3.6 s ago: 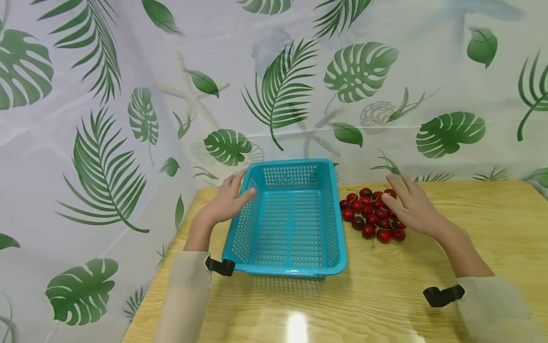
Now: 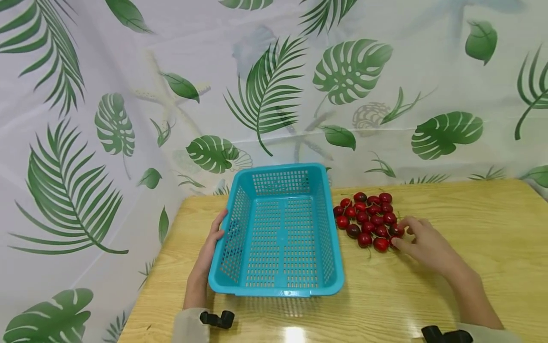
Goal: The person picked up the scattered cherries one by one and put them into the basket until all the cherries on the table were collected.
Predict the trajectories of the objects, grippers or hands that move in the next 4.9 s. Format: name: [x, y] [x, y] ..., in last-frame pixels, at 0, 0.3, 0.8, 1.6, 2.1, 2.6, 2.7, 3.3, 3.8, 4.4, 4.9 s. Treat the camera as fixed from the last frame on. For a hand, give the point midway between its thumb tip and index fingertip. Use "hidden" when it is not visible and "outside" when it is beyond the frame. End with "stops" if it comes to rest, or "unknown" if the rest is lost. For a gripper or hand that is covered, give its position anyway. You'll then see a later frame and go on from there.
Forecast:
red cherry: hidden hidden hidden hidden hidden hidden hidden [384, 224] [371, 225] [317, 258] [310, 276]
right hand: [391, 230] [385, 226] [386, 227] [385, 227] [388, 227] [390, 216] [389, 213] [387, 210] [377, 212] [329, 242] [316, 255]

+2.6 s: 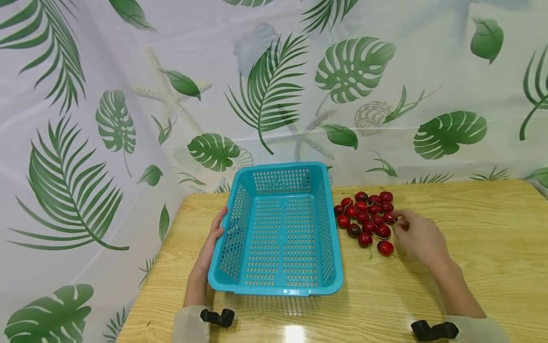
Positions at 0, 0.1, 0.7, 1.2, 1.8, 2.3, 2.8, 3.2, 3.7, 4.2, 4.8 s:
red cherry: hidden hidden [385, 224] [371, 225] [316, 257] [309, 275] [311, 280] stops
right hand: [391, 216] [390, 213] [388, 210] [378, 212] [329, 242] [316, 254] [314, 260] [316, 262] stops

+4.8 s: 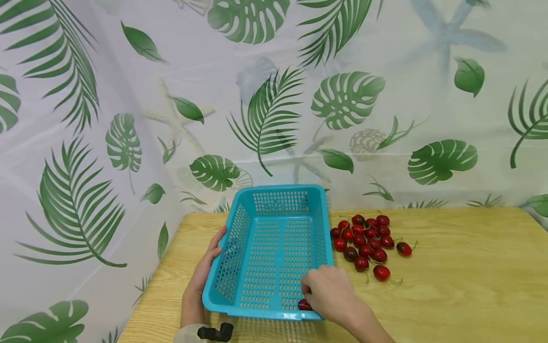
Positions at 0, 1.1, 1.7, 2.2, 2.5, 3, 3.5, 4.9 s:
right hand: [313, 286] [311, 282] [311, 281] [318, 254] [337, 242] [360, 240] [372, 248] [378, 261]

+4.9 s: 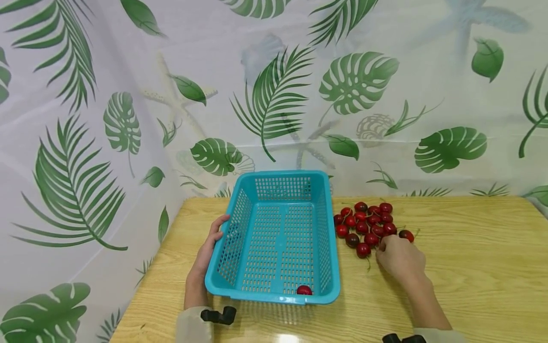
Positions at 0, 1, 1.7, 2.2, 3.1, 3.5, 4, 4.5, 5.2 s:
red cherry: [371, 239] [353, 233] [288, 261] [293, 278] [302, 278] [306, 278] [310, 278] stops
right hand: [380, 249] [360, 231] [310, 259] [317, 266] [319, 267] [320, 267] [310, 258] [348, 230] [381, 259]

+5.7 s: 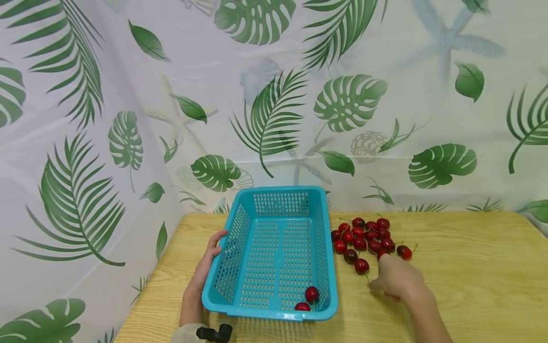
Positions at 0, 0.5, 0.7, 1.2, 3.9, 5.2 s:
bright red cherry: hidden hidden hidden hidden [371, 254] [290, 289]
right hand: [376, 281] [376, 278] [376, 278] [371, 275] [381, 258] [307, 279]

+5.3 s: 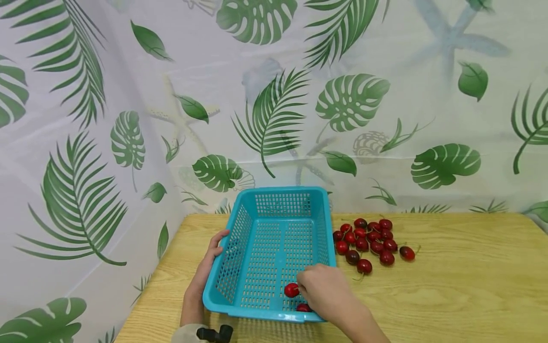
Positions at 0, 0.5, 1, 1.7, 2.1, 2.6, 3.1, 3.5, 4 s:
bright red cherry: [292, 290] [289, 306] stops
right hand: [309, 282] [310, 292] [307, 296] [310, 293] [305, 290] [298, 279] [305, 255] [337, 235] [388, 229]

